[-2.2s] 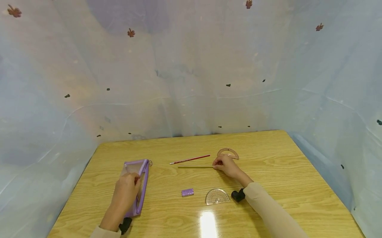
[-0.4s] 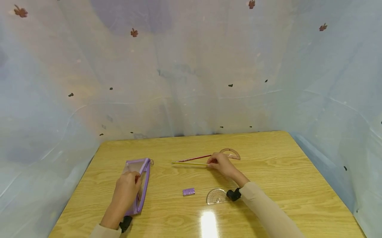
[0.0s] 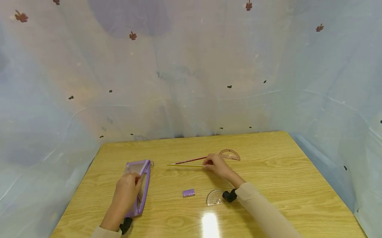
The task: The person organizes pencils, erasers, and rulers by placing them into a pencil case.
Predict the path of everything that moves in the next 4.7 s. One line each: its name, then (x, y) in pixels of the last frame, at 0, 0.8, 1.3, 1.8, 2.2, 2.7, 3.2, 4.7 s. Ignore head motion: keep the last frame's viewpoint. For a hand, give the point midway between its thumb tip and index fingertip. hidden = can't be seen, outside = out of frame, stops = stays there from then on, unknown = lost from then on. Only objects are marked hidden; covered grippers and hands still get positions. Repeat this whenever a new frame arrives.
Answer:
yellow pencil: (186, 165) (177, 167) (172, 168) (167, 169) (165, 169) (161, 170) (157, 169) (152, 172)
right hand: (201, 167) (192, 167) (187, 169) (182, 169) (180, 170) (175, 171) (171, 172) (161, 175)

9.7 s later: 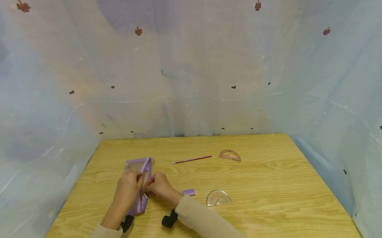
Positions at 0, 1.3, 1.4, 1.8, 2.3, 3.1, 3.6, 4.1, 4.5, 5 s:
right hand: (141, 190) (146, 186) (146, 186) (150, 183) (154, 180) (161, 172) (167, 168) (174, 165) (179, 162) (187, 159)

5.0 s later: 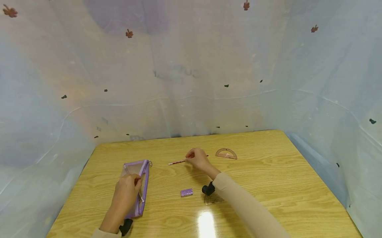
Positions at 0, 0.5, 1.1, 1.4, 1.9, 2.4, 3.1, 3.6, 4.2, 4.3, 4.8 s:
right hand: (183, 160) (189, 157) (194, 156) (195, 156) stops

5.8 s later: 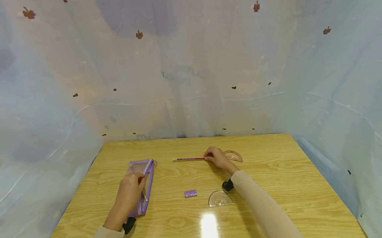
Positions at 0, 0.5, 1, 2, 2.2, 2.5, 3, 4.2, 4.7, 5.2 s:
red pencil: (192, 159) (189, 159) (186, 161) (177, 165) (174, 166) (171, 166) (165, 168) (159, 168) (156, 169) (154, 170)
right hand: (202, 158) (199, 159) (197, 160) (188, 163) (186, 165) (183, 165) (177, 167) (169, 171) (165, 173) (163, 175)

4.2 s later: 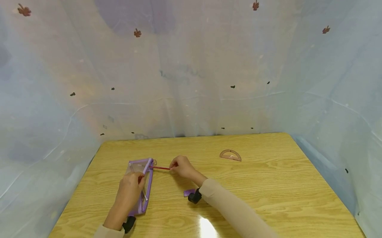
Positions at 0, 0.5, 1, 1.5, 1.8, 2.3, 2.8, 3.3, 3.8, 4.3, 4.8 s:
red pencil: (158, 167) (155, 169) (153, 169) (152, 170) (151, 170) (149, 172) (149, 172) (148, 174) (146, 176) (146, 178) (144, 183)
right hand: (167, 170) (164, 172) (161, 174) (158, 176) (157, 176) (154, 177) (152, 177) (149, 179) (147, 181) (145, 183) (143, 186)

